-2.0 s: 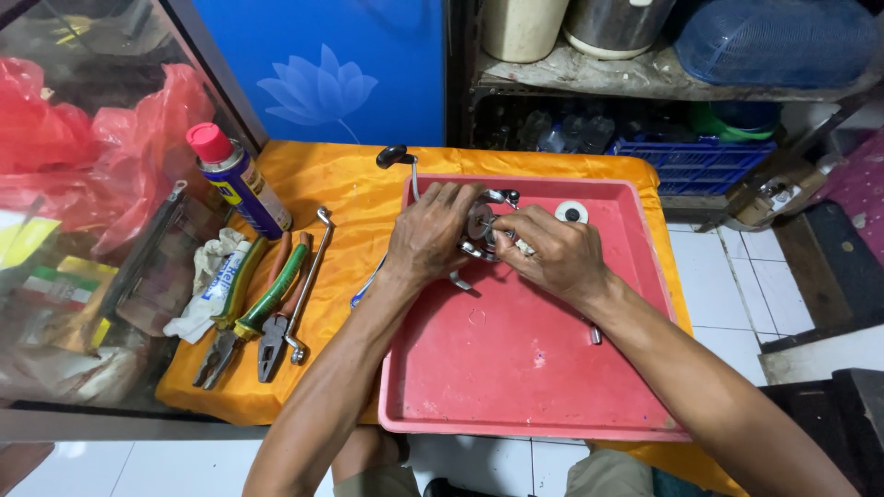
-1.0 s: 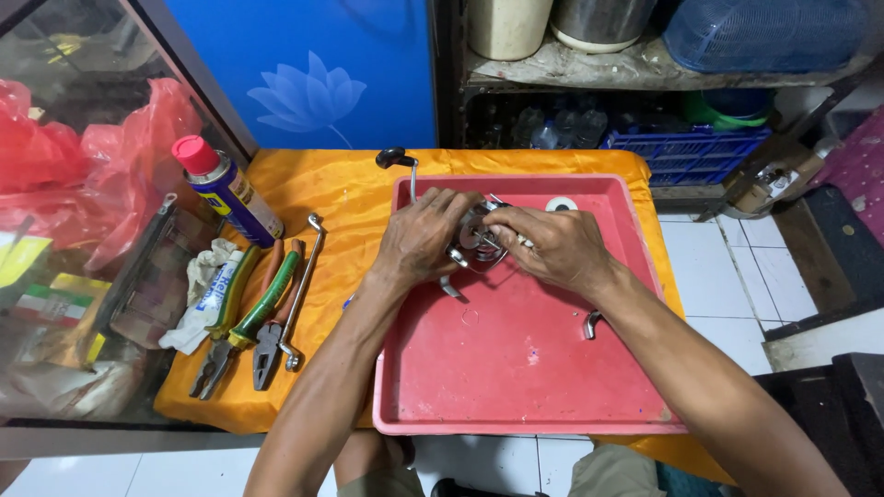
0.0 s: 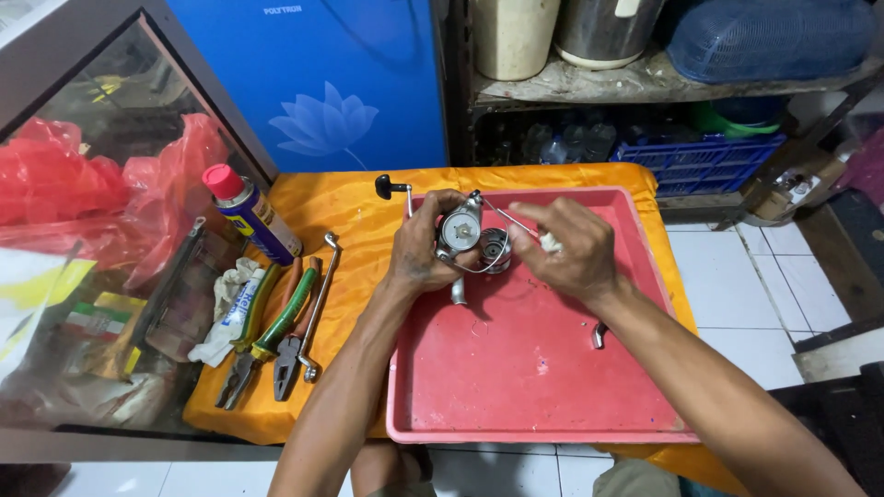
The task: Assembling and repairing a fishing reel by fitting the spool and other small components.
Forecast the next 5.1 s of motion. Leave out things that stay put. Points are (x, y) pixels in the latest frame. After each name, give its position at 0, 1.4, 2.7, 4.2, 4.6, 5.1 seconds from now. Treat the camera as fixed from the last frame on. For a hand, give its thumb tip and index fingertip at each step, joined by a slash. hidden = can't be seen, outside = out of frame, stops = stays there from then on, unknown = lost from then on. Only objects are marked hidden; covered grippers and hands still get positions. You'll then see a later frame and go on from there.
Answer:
silver fishing reel body: (460, 233) (447, 222) (458, 233) (472, 244) stops
small crumpled white rag: (550, 243) (517, 311) (511, 309) (533, 265) (528, 265) (521, 268)
left hand: (483, 250)/(462, 199) (470, 232)/(439, 193) (482, 243)/(458, 200) (493, 262)/(479, 215) (490, 267)/(484, 215) (486, 268)/(483, 215)
right hand: (512, 229)/(514, 211) (495, 311)/(487, 312) (488, 317)/(484, 319) (493, 261)/(483, 240) (492, 257)/(479, 232) (486, 261)/(477, 233)

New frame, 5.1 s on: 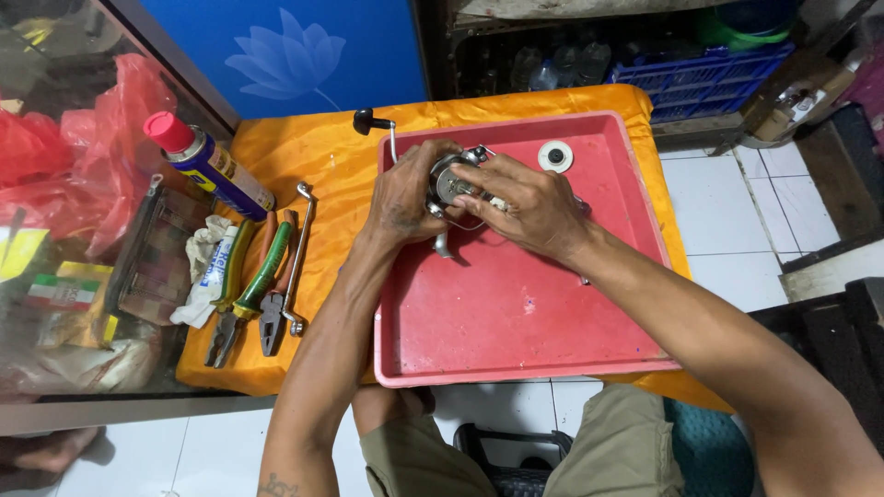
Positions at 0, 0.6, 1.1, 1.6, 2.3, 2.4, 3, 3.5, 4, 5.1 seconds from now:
small crumpled white rag: (499, 203) (503, 200) (501, 204) (499, 204) (501, 200) (501, 201) (501, 202) (502, 203) (524, 191) (503, 210)
right hand: (462, 197)/(450, 168) (464, 197)/(457, 174) (463, 196)/(458, 180) (462, 194)/(455, 180) (461, 193)/(457, 177) (461, 195)/(455, 176) (459, 197)/(457, 172) (459, 201)/(456, 175) (479, 180)/(475, 153) (459, 207)/(454, 173)

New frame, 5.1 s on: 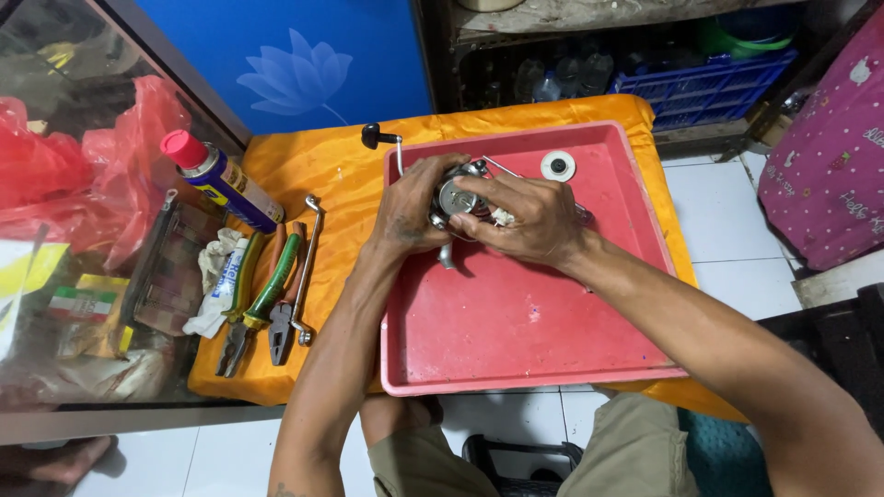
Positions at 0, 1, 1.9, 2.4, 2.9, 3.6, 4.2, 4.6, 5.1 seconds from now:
silver fishing reel body: (456, 197) (448, 194) (440, 189) (425, 191) (426, 193) (425, 186) (430, 189) (430, 189) (422, 190)
small crumpled white rag: (503, 217) (541, 190) (570, 159) (586, 142) (596, 131) (585, 136) (579, 137) (602, 127) (559, 148)
left hand: (469, 216)/(468, 161) (470, 209)/(458, 152) (465, 206)/(445, 150) (456, 195)/(432, 155) (459, 197)/(440, 169) (454, 188)/(430, 160) (458, 196)/(435, 162) (455, 198)/(437, 162) (452, 194)/(435, 153)
right hand: (460, 214)/(455, 181) (496, 177)/(498, 172) (461, 247)/(444, 230) (555, 116)/(550, 101) (572, 104)/(569, 81) (551, 111)/(545, 111) (548, 110)/(542, 112) (577, 96)/(570, 92) (532, 132)/(527, 120)

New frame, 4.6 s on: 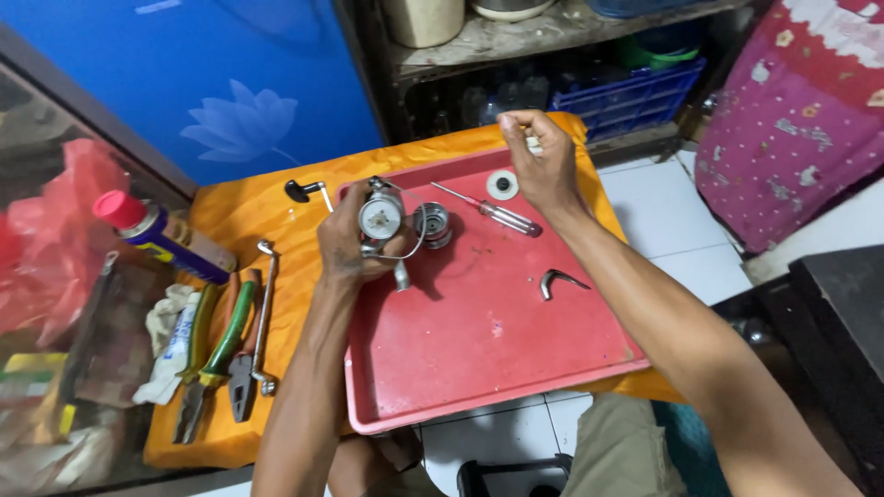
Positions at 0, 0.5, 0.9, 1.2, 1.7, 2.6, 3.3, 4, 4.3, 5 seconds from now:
silver fishing reel body: (380, 220) (371, 222) (338, 218) (337, 202) (332, 197) (368, 198) (370, 198) (398, 214) stops
silver reel spool: (432, 225) (432, 225) (432, 225) (432, 225) (430, 222) (432, 202) (437, 199) (415, 225) (408, 226) (407, 217)
small crumpled white rag: (533, 144) (497, 167) (469, 203) (461, 204) (465, 202) (473, 199) (469, 199) (458, 227) (450, 226) (449, 232)
left hand: (406, 225)/(382, 193) (400, 222)/(379, 185) (364, 209)/(355, 170) (366, 190)/(344, 177) (359, 185)/(335, 183) (402, 205)/(367, 191) (398, 216)/(361, 191) (421, 243)/(388, 191) stops
right hand: (506, 118)/(499, 116) (469, 155)/(463, 145) (432, 198)/(424, 182) (436, 212)/(427, 194) (424, 244)/(421, 205) (432, 233)/(456, 181) (433, 232)/(434, 182) (405, 251)/(409, 200) (401, 246)/(400, 201) (405, 248)/(399, 184)

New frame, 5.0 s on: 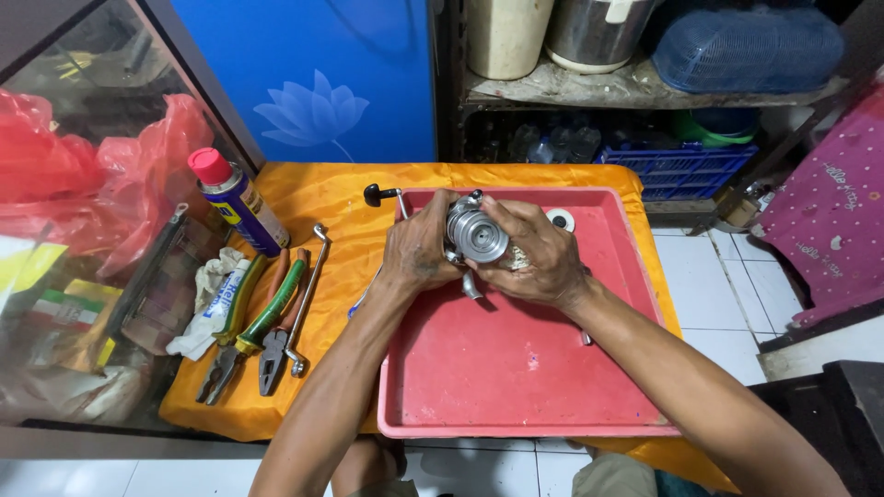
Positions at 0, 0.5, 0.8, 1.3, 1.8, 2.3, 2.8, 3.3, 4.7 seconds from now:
silver fishing reel body: (461, 228) (460, 228) (461, 228) (462, 229) (461, 229) (457, 232) (456, 226) (463, 228) (461, 247)
small crumpled white rag: (518, 258) (520, 261) (523, 253) (523, 258) (521, 265) (519, 253) (525, 263) (537, 241) (527, 263)
left hand: (474, 265)/(458, 205) (470, 261)/(457, 204) (469, 263)/(455, 204) (467, 261)/(454, 206) (470, 258)/(454, 206) (469, 266)/(450, 204) (470, 258)/(451, 204) (466, 256)/(448, 206) (486, 280)/(472, 211)
right hand: (468, 264)/(483, 202) (480, 259)/(482, 209) (475, 258)/(493, 210) (475, 265)/(486, 205) (479, 262)/(482, 213) (471, 263)/(498, 229) (487, 257)/(475, 218) (491, 245)/(508, 207) (475, 274)/(489, 212)

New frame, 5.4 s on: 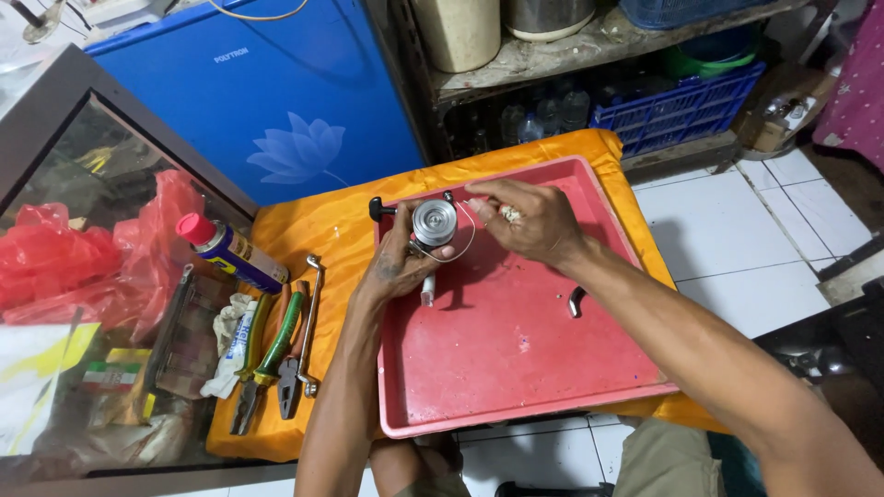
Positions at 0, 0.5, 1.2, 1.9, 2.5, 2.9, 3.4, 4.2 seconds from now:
silver reel spool: (434, 221) (435, 222) (445, 233) (450, 229) (443, 234) (444, 233) stops
round white drag knob cap: hidden hidden (533, 203) (478, 193) (448, 223) (445, 223) (447, 225) (485, 186)
small crumpled white rag: (510, 213) (529, 181) (522, 190) (513, 199) hidden hidden hidden (529, 192)
left hand: (455, 249)/(432, 209) (456, 252)/(435, 212) (456, 263)/(438, 219) stops
right hand: (470, 207)/(464, 194) (497, 171)/(498, 156) (531, 203)/(545, 187) (479, 206)/(489, 190) (455, 234)/(458, 226) (458, 237)/(457, 229) (455, 238)/(449, 213) (489, 195)/(484, 169)

